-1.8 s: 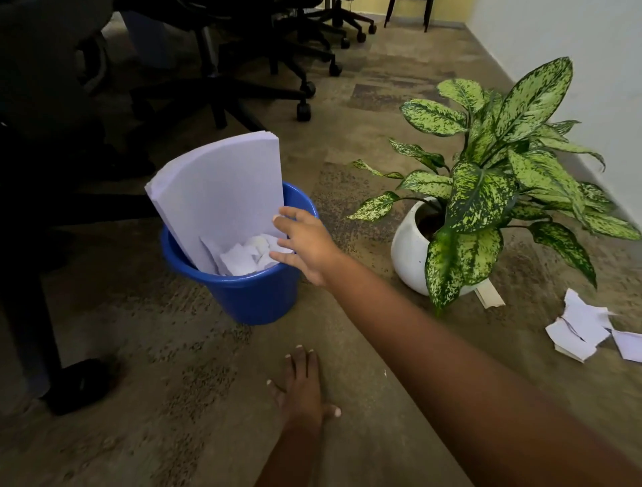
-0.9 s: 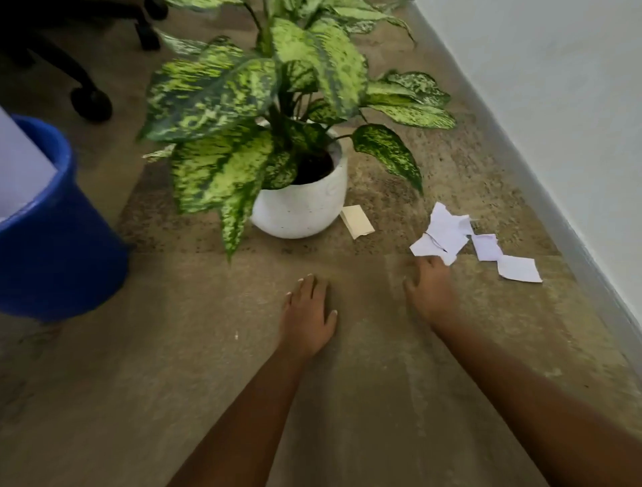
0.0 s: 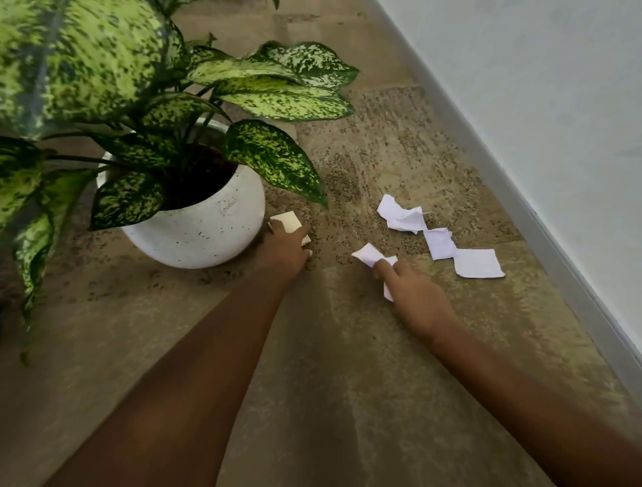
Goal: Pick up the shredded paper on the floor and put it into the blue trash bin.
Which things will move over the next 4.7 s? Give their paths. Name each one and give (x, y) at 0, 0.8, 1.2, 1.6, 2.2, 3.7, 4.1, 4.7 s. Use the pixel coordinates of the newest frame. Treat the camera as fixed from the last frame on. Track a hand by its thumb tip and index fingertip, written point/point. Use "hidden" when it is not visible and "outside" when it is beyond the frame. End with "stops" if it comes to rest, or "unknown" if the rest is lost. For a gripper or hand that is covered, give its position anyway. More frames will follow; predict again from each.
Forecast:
beige paper scrap: (289, 225) (305, 258) (256, 279) (121, 322) outside hidden hidden hidden
bunch of white and beige paper scraps: (375, 260) (334, 312) (267, 324) (90, 383) outside hidden hidden hidden
small square white paper scrap: (439, 243) (439, 243) (439, 243) (439, 243) (439, 243) (439, 243) (430, 243) (428, 280)
rectangular white paper scrap: (478, 263) (478, 263) (478, 263) (478, 263) (478, 263) (473, 255) (444, 233) (464, 259)
left hand: (308, 250)/(305, 226) (294, 286)/(301, 265) (242, 312)/(260, 328) (135, 389)/(145, 399) outside (338, 313)/(326, 274) (340, 305)/(329, 272) (380, 256)/(370, 223)
right hand: (390, 289)/(374, 261) (335, 304)/(327, 297) (259, 306)/(280, 282) (85, 381)/(170, 284) (72, 446)/(121, 345) (427, 250)/(459, 253) (425, 247)/(436, 241) (427, 283)/(429, 274)

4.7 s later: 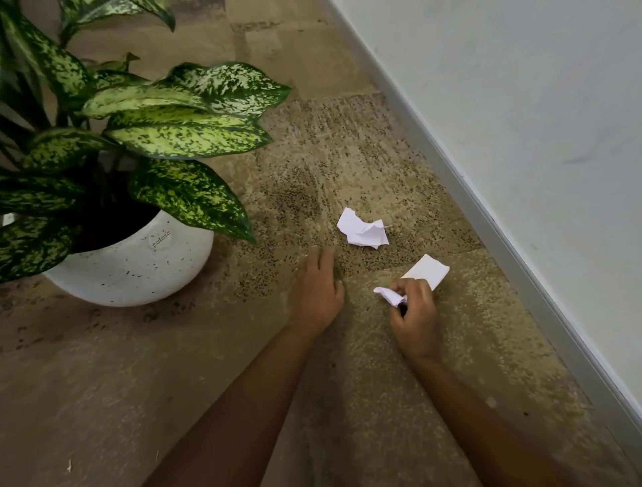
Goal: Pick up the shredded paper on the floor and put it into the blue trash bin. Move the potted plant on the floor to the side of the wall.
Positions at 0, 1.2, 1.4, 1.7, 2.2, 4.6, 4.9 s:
crumpled white paper scrap: (362, 230) (355, 250) (319, 281) (248, 311) outside hidden hidden
small square white paper scrap: (390, 296) (402, 291) (417, 301) (371, 345) outside hidden hidden
rectangular white paper scrap: (425, 272) (432, 275) (443, 297) (402, 347) outside hidden hidden
left hand: (339, 276)/(328, 240) (347, 255)/(343, 253) (316, 292)/(309, 291) (244, 329)/(246, 324) (32, 469)/(65, 474) outside outside
right hand: (389, 299)/(391, 290) (399, 293)/(397, 287) (406, 303)/(408, 293) (364, 348)/(364, 341) (50, 445)/outside outside/(252, 454) outside/(237, 456)

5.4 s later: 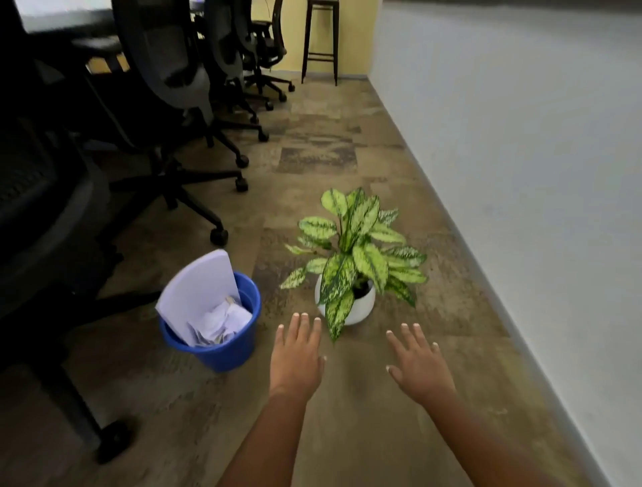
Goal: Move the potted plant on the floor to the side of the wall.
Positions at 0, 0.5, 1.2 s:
left hand: (325, 346)/(317, 308) (338, 66)/(307, 22) (351, 59)/(303, 70)
right hand: (386, 360)/(390, 323) (479, 158)/(473, 113) (544, 70)/(539, 62)

